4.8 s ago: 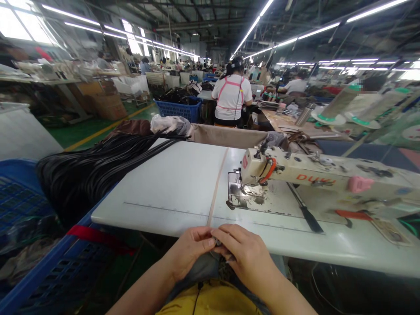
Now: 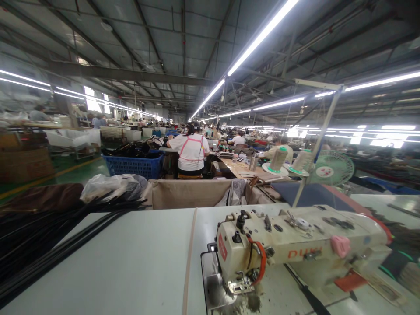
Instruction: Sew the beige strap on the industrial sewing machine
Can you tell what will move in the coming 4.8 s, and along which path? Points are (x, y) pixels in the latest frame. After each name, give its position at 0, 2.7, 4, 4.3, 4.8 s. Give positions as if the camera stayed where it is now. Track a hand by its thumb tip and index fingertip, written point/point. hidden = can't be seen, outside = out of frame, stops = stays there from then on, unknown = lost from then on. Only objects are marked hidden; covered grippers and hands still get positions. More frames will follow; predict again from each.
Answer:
beige strap: (189, 261) outside outside outside outside

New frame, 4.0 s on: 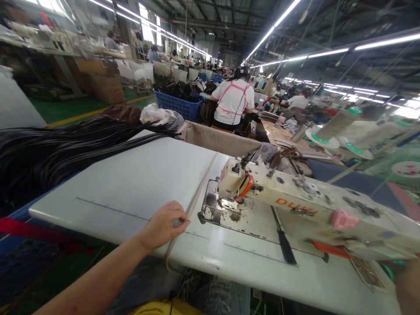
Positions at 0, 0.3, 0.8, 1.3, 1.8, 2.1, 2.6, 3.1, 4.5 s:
beige strap: (190, 210) (189, 210) (188, 207) (184, 204) (167, 199) (161, 195) (174, 205) (190, 211) (188, 213)
pink thread snips: hidden hidden hidden (262, 235) (218, 213) (219, 208) (198, 237) (189, 241) (183, 239)
left hand: (187, 219)/(183, 223) (186, 219)/(181, 224) (183, 217)/(177, 222) (183, 214)/(176, 219) (163, 212)/(166, 210) (156, 206)/(157, 202) (166, 225)/(172, 212) (179, 240)/(187, 223) (173, 239)/(178, 241)

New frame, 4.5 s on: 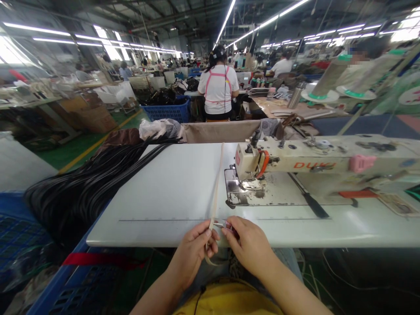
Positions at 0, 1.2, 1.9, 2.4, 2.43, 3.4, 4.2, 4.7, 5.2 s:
beige strap: (215, 207) (217, 210) (219, 208) (212, 203) (215, 203) (242, 197) (244, 202) stops
pink thread snips: (222, 226) (226, 228) (223, 225) (270, 200) (274, 202) (289, 204) stops
left hand: (214, 228)/(218, 228) (220, 233)/(226, 232) (220, 231)/(225, 234) (216, 220)/(213, 224) (219, 221)/(216, 225) (202, 205)/(195, 192) (239, 211)/(235, 189) (236, 204)/(236, 188) (238, 202)/(239, 189)
right hand: (225, 227)/(227, 231) (227, 224)/(229, 240) (228, 224)/(230, 236) (272, 205)/(270, 204) (273, 205)/(273, 202) (248, 216)/(240, 205) (246, 210)/(239, 202) (246, 206)/(241, 200) (250, 208)/(241, 199)

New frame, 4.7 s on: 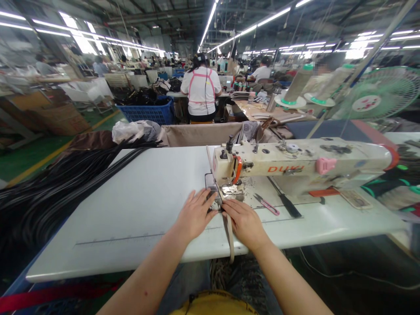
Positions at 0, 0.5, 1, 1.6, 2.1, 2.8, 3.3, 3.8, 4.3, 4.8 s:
beige strap: (224, 207) (224, 206) (223, 208) (222, 207) (223, 208) (222, 201) (211, 180) (199, 159) (185, 190) (179, 220)
left hand: (215, 209)/(216, 193) (218, 207)/(219, 194) (216, 205)/(219, 193) (216, 206)/(219, 193) (213, 203)/(217, 194) (207, 186)/(208, 178) unknown

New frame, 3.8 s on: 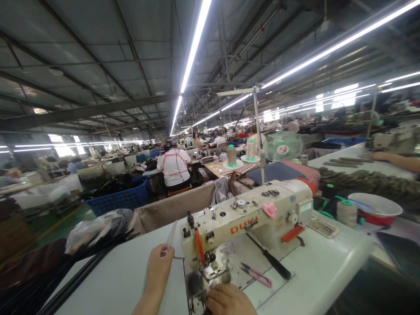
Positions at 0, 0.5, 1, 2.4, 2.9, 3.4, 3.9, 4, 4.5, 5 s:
beige strap: (171, 241) (152, 299) outside outside outside outside outside outside outside outside
pink thread snips: (257, 276) (257, 276) (257, 276) (216, 314) outside outside outside outside outside outside
left hand: (172, 247)/(171, 249) (146, 293)/(142, 295) outside outside outside outside outside outside outside outside
right hand: (202, 314)/(206, 305) outside/(203, 303) (209, 313)/(203, 301) outside outside outside outside outside outside outside

